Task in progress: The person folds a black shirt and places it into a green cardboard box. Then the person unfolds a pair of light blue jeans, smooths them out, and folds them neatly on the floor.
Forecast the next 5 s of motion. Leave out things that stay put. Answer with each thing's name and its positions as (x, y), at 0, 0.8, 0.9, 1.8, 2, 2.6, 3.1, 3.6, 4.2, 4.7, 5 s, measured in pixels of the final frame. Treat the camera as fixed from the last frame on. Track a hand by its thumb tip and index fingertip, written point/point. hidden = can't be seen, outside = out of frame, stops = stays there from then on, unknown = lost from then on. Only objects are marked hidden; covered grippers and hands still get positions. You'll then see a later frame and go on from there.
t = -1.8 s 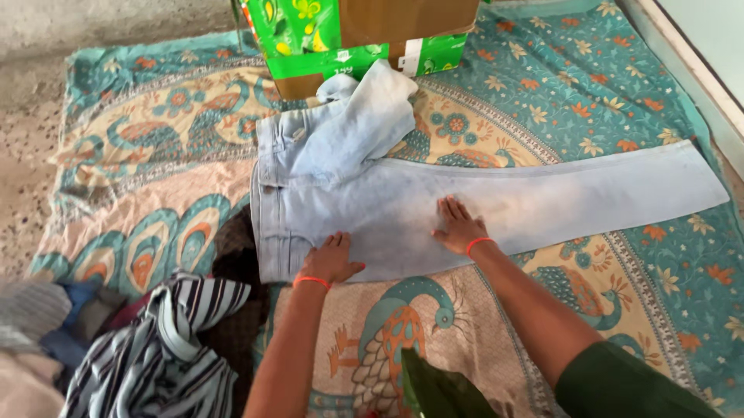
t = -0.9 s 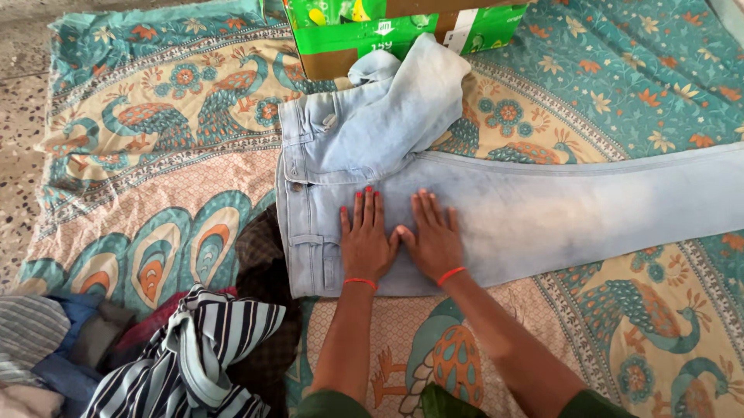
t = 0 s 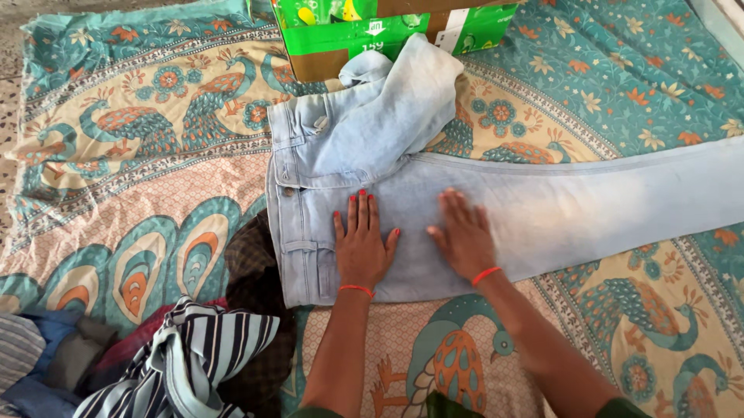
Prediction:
light blue jeans: (437, 204) (437, 204) (437, 204) (437, 204) (437, 204) (437, 204) (437, 204) (423, 187) (413, 182) (412, 180) (415, 190)
left hand: (396, 229)/(368, 196) (395, 230)/(367, 196) (395, 229)/(368, 196) (495, 230)/(479, 192) (488, 234)/(470, 194) (413, 213)/(385, 183) (373, 206)/(365, 180) (331, 157)/(334, 149) (331, 156)/(301, 93) (296, 112)/(277, 69) (310, 113)/(310, 95)
right hand: (433, 230)/(447, 198) (472, 201)/(491, 169) (499, 196)/(519, 167) (512, 232)/(522, 200) (553, 214)/(571, 184) (455, 213)/(468, 179) (386, 172)/(382, 149) (376, 152)/(380, 143) (369, 152)/(327, 88) (373, 145)/(332, 84) (366, 151)/(349, 88)

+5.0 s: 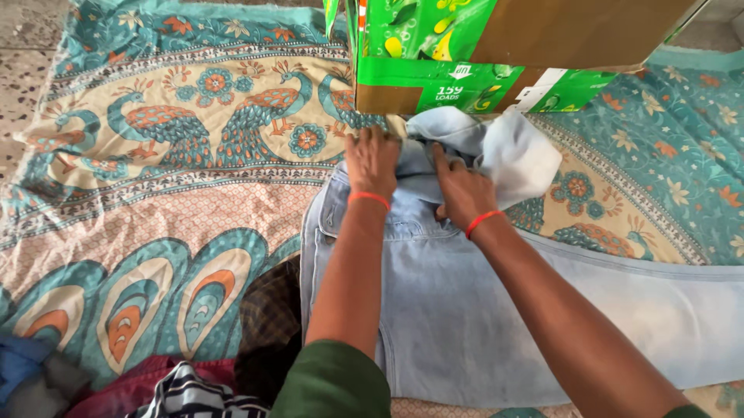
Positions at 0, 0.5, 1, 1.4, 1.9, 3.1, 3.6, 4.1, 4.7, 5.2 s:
light blue jeans: (482, 267) (497, 284) (520, 304) (523, 304) (531, 316) (530, 304) (523, 311) (526, 309) (532, 306) (532, 306)
left hand: (382, 158)/(386, 138) (406, 240)/(414, 231) (391, 326)/(399, 314) (389, 398)/(394, 376) (369, 413)/(365, 400) (431, 309)/(413, 270) (485, 337)/(453, 283) (464, 315)/(435, 270) (439, 308)/(417, 259) (437, 307)/(409, 256)
right hand: (440, 215)/(437, 142) (471, 244)/(475, 191) (591, 285)/(591, 273) (589, 349)/(610, 342) (593, 414)/(606, 402) (669, 352)/(693, 343) (547, 282)/(576, 251) (621, 287)/(665, 280) (482, 264)/(504, 225) (460, 277)/(476, 236)

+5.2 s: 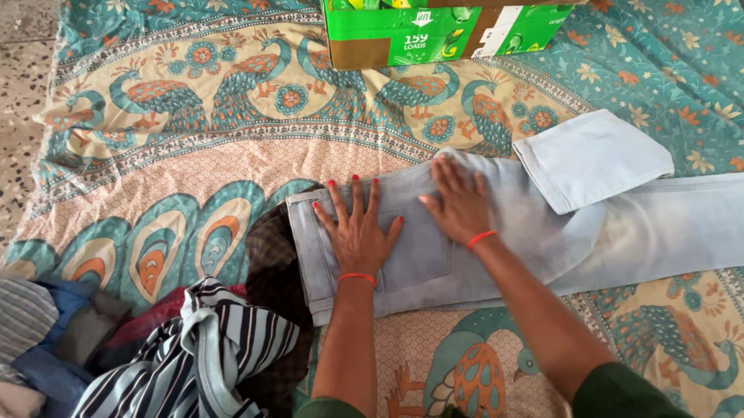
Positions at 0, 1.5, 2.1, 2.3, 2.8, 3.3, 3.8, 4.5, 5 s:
left hand: (401, 220)/(374, 180) (401, 218)/(374, 181) (407, 225)/(379, 181) (407, 228)/(380, 181) (438, 219)/(416, 181) (441, 217)/(416, 180) (444, 223)/(416, 184) (494, 230)/(480, 195) (489, 232)/(477, 196)
right hand: (424, 199)/(436, 164) (416, 210)/(432, 170) (410, 238)/(401, 200) (427, 226)/(435, 182) (446, 207)/(454, 168) (506, 197)/(530, 161) (510, 217)/(537, 184) (510, 224)/(535, 193) (510, 239)/(519, 208)

